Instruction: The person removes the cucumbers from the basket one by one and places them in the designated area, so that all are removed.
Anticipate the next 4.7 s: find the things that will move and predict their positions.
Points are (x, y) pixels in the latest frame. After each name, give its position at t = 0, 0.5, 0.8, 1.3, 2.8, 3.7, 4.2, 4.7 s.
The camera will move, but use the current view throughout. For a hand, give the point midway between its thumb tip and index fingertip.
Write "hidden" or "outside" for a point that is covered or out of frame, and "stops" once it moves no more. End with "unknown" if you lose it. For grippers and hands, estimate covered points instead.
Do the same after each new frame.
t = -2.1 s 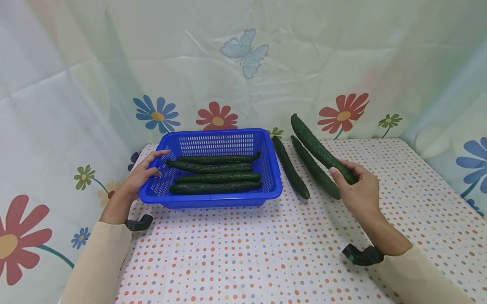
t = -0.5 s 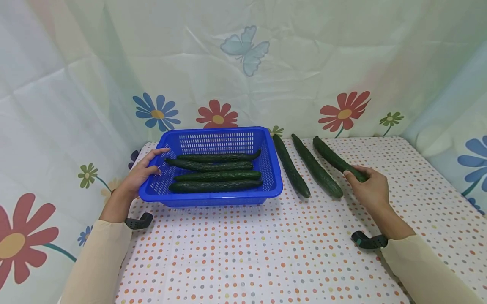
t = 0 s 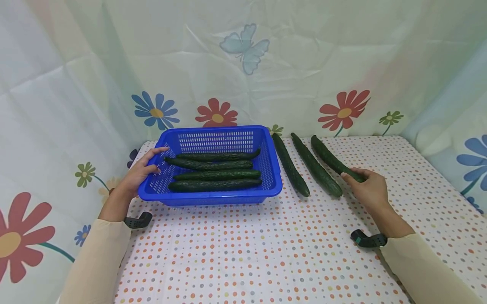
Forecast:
right hand: (358, 172) (357, 176) (357, 178) (358, 169) (264, 180) (250, 184) stops

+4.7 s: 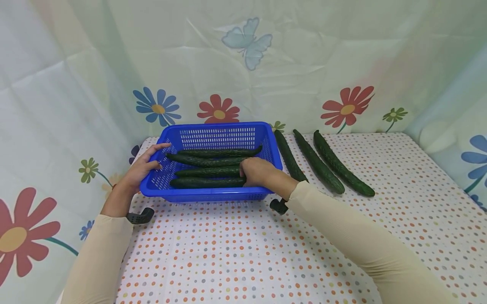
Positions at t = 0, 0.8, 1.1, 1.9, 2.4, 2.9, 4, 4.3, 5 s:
curved dark green cucumber: (215, 182) (214, 185) (215, 185) (214, 185) (213, 183) (215, 174) (234, 154) (244, 150) (268, 138)
right hand: (253, 183) (252, 184) (252, 185) (250, 181) (244, 179) (242, 171) (268, 159) (278, 157) (303, 153)

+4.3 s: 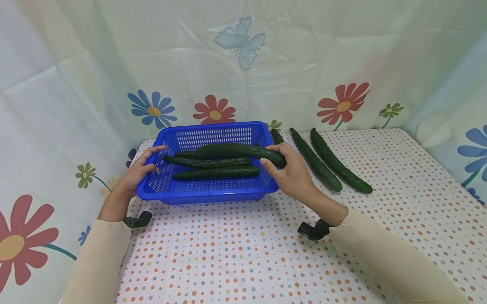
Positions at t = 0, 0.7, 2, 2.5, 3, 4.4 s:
curved dark green cucumber: (240, 150) (261, 138) (321, 128) (351, 121) (369, 129) (355, 151)
right hand: (274, 156) (299, 151) (355, 147) (382, 143) (399, 147) (385, 162)

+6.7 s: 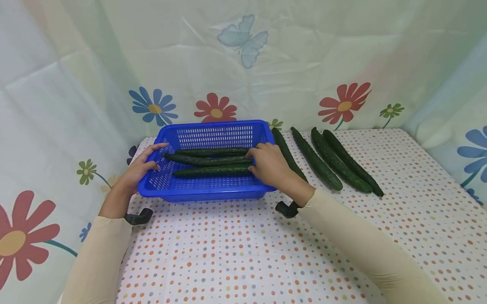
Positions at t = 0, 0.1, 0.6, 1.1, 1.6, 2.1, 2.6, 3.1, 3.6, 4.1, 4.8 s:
straight dark green cucumber: (217, 171) (217, 171) (217, 171) (216, 171) (216, 174) (215, 176) (215, 178) (213, 175) (214, 168) (214, 167) (215, 159)
right hand: (258, 166) (256, 166) (250, 165) (249, 167) (250, 171) (251, 174) (250, 176) (246, 171) (242, 162) (241, 161) (248, 154)

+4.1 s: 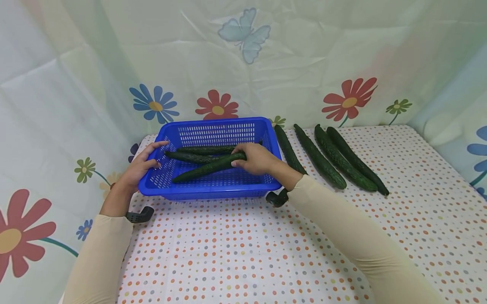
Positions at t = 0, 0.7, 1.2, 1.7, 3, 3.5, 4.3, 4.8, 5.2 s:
straight dark green cucumber: (215, 165) (216, 158) (226, 151) (234, 145) (284, 112) (328, 104) (374, 135) (376, 150) (375, 153)
right hand: (242, 159) (250, 153) (265, 153) (272, 148) (322, 122) (364, 118) (406, 145) (404, 157) (403, 162)

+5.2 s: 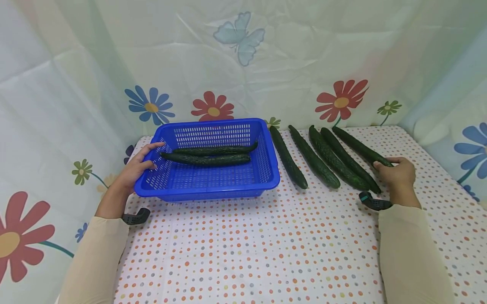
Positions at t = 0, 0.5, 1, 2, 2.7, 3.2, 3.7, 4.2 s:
right hand: (394, 161) (394, 163) (396, 162) (400, 131) (263, 157) (253, 159) (248, 159) (248, 161)

